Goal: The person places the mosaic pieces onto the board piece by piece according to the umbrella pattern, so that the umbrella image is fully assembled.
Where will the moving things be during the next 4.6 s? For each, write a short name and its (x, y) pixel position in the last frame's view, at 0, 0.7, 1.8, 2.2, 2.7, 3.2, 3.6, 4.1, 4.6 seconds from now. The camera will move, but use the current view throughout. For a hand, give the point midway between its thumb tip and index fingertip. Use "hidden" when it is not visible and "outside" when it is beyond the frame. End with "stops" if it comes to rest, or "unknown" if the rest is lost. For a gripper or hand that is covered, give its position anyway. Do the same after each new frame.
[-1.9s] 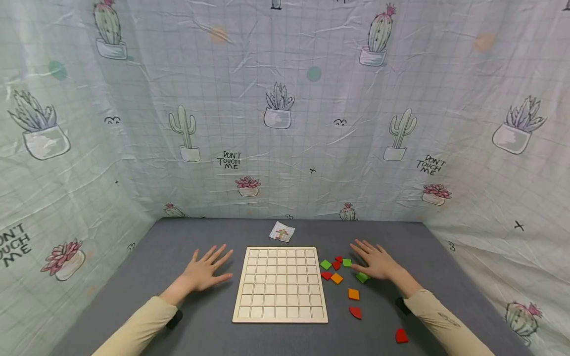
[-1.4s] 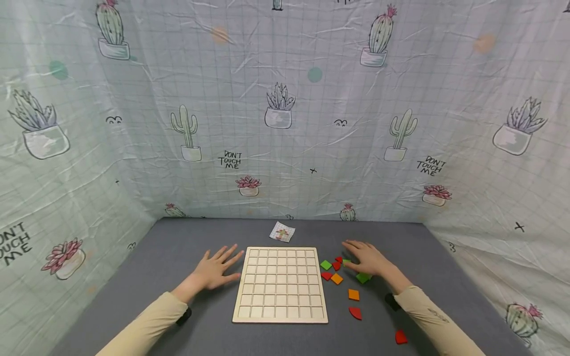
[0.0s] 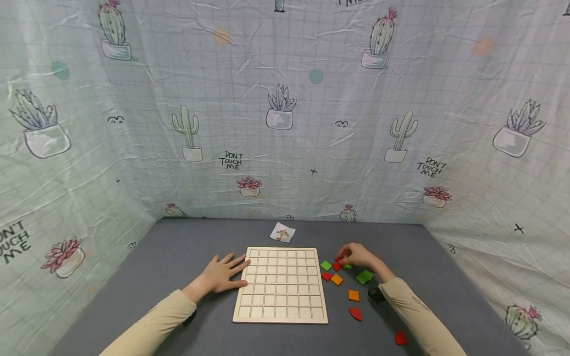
red triangle tile: (339, 259) (339, 256) (332, 254) (320, 256) (303, 261) (290, 262) (283, 261) stops
right hand: (338, 261) (339, 258) (333, 257) (320, 258) (303, 263) (289, 263) (283, 263) stops

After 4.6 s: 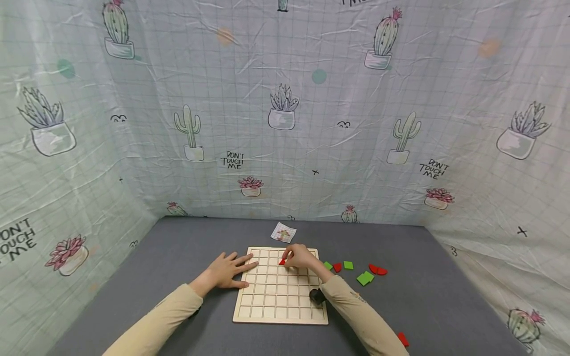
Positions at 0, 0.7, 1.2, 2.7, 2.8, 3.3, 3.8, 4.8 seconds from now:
right hand: (282, 264) (287, 260) (302, 261) (337, 268) (337, 268) (337, 270) (337, 269) (329, 266)

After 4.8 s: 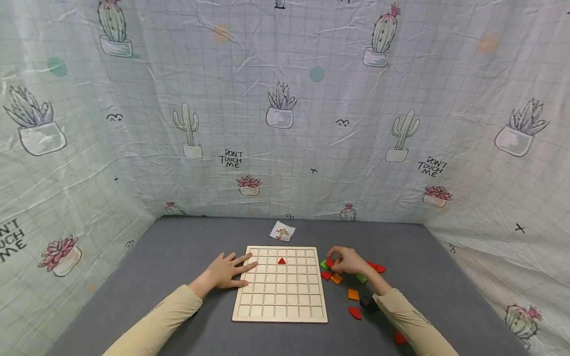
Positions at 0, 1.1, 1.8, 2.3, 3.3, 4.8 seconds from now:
red quarter-circle tile: (330, 263) (306, 266) (296, 269) stops
right hand: (328, 264) (304, 268) (294, 270) (289, 270) (291, 270) (325, 261)

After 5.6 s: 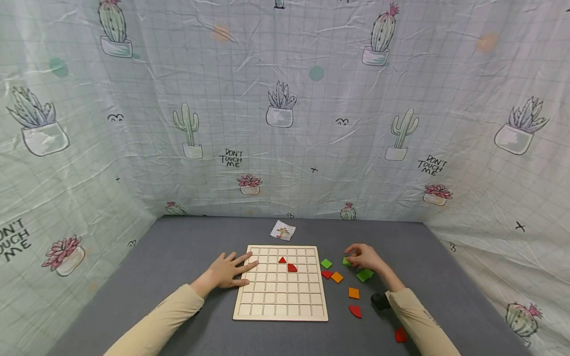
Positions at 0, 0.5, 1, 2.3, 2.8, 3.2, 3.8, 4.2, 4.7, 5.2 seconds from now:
green square tile: (346, 261) (347, 261) (347, 261) (343, 259) (333, 258) (321, 260) (304, 263) (296, 264) (289, 266) (285, 267)
right hand: (344, 258) (349, 261) (348, 264) (345, 262) (335, 261) (324, 263) (306, 265) (297, 266) (289, 267) (284, 267)

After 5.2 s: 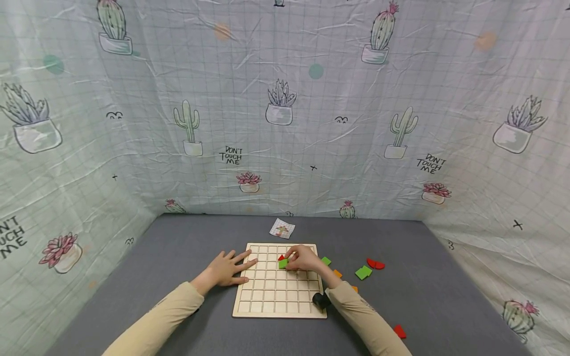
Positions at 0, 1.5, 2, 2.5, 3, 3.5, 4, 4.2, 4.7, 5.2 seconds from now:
right hand: (283, 265) (285, 261) (297, 260) (312, 266) (330, 284) (346, 299) (351, 308) stops

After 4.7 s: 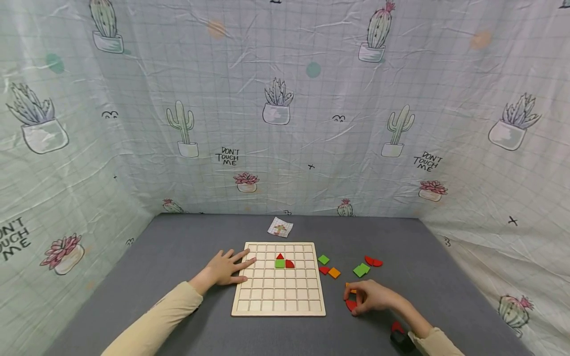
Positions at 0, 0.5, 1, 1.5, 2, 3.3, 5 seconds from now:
red quarter-circle tile: (351, 306) (350, 306) (345, 303) (331, 286) (314, 276) (276, 261) (269, 264)
right hand: (349, 310) (350, 309) (345, 305) (330, 288) (315, 277) (277, 263) (272, 264)

